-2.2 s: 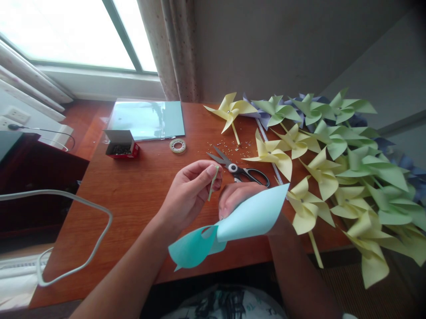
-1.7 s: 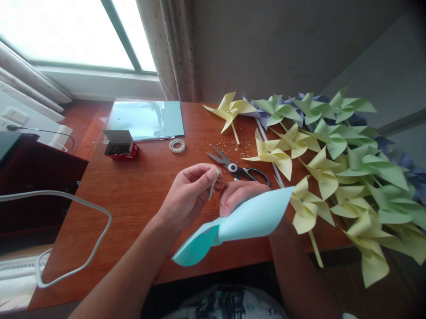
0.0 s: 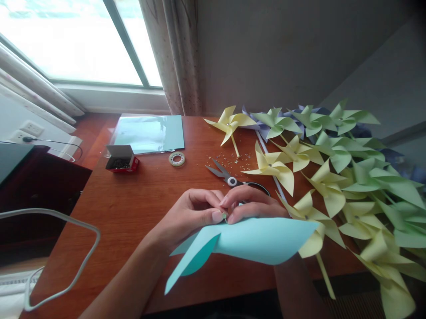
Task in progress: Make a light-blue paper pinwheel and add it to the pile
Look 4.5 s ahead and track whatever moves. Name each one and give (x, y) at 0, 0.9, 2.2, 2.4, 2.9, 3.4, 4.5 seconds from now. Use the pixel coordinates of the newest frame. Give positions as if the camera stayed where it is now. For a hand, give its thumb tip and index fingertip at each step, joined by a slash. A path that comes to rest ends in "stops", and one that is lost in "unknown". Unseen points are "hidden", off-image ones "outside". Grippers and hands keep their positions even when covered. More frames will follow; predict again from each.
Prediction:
right hand: (236, 227)/(230, 231) (235, 228)/(229, 231) (235, 229)/(231, 231) (235, 227)/(230, 232) (231, 225)/(227, 228) (233, 224)/(226, 228) (239, 225)/(223, 223)

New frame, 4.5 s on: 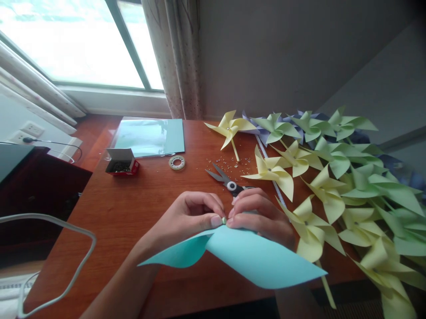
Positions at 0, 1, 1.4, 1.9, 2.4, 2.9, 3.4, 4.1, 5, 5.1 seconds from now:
light-blue paper pinwheel: (226, 246) (240, 194) (243, 193) (253, 201) (258, 243) (259, 257) (260, 250) (227, 172) (224, 161) (229, 169)
pale green rolled paper stick: (224, 221) hidden hidden (234, 201) (239, 219) (240, 228) (239, 222) hidden (205, 200) (210, 199)
left hand: (223, 223)/(222, 224) (220, 216)/(222, 210) (221, 207)/(222, 207) (224, 212)/(224, 209) (224, 221)/(227, 223) (224, 225)/(227, 229) (224, 219)/(226, 225) (210, 197)/(210, 196) (213, 192)/(210, 194) (218, 196)/(216, 193)
right hand: (239, 232)/(223, 229) (244, 195)/(249, 191) (245, 194)/(247, 186) (251, 201)/(249, 183) (274, 222)/(262, 226) (302, 233)/(264, 241) (279, 227)/(261, 231) (247, 209)/(242, 176) (258, 190)/(253, 179) (262, 191)/(260, 182)

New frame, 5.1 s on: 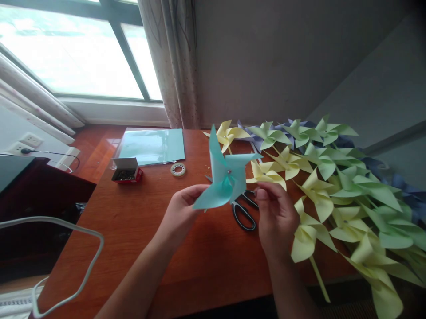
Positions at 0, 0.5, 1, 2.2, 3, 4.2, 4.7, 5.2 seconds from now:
light-blue paper pinwheel: (228, 174) (247, 187) (255, 188) (258, 193) (234, 176) (241, 184) (195, 160) (205, 173)
pale green rolled paper stick: (211, 201) (232, 197) (238, 194) (237, 194) (212, 211) (216, 218) (206, 193) hidden
left hand: (219, 198)/(216, 196) (228, 207)/(232, 203) (226, 207)/(233, 206) (224, 206)/(231, 205) (217, 203)/(215, 211) (227, 212)/(227, 208) (206, 187)/(206, 187) (221, 201)/(222, 199)
right hand: (257, 193)/(255, 185) (252, 192)/(248, 189) (251, 198)/(248, 199) (252, 199)/(249, 203) (269, 181)/(248, 177) (243, 194)/(241, 185) (251, 185)/(239, 192) (221, 203)/(218, 208)

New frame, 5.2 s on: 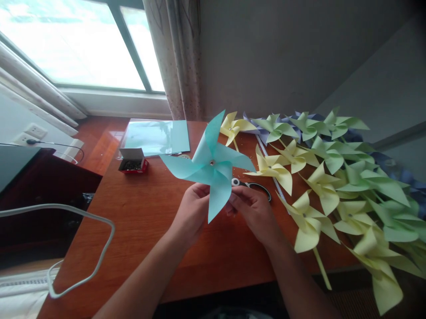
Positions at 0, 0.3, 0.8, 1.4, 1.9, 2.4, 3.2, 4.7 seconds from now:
light-blue paper pinwheel: (212, 163) (218, 159) (215, 161) (216, 161) (218, 163) (217, 163) (210, 164) (237, 184)
left hand: (228, 192)/(228, 190) (212, 182)/(217, 181) (222, 186)/(218, 184) (224, 188)/(219, 182) (215, 177)/(217, 186) (209, 173)/(213, 184) (221, 185)/(217, 190) (232, 199)/(231, 203)
right hand: (228, 193)/(225, 198) (232, 190)/(229, 192) (229, 192)/(226, 194) (224, 205)/(219, 191) (229, 195)/(223, 189) (229, 194)/(225, 190) (221, 204)/(219, 190) (295, 176)/(277, 173)

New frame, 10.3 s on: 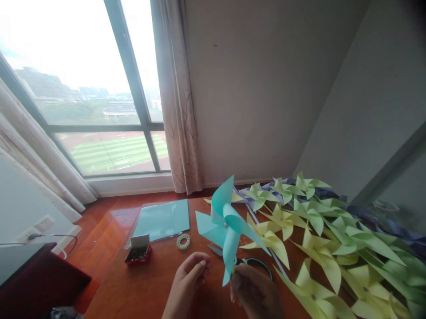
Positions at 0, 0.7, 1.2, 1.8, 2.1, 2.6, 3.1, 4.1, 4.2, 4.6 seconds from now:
light-blue paper pinwheel: (227, 227) (206, 243) (206, 244) (208, 243) (262, 222) (286, 216) (284, 221) stops
left hand: (209, 260)/(209, 262) (215, 262)/(212, 266) (216, 264)/(211, 268) (221, 266)/(216, 268) (231, 270)/(232, 269) (233, 276)/(235, 278) (234, 277)/(235, 279) (222, 308)/(233, 301) outside unknown
right hand: (232, 272)/(227, 288) (225, 288)/(217, 294) (230, 284)/(224, 294) (238, 281)/(230, 285) (288, 256)/(283, 256) (309, 243)/(305, 248) (310, 243)/(305, 245) (230, 308)/(226, 305) outside unknown

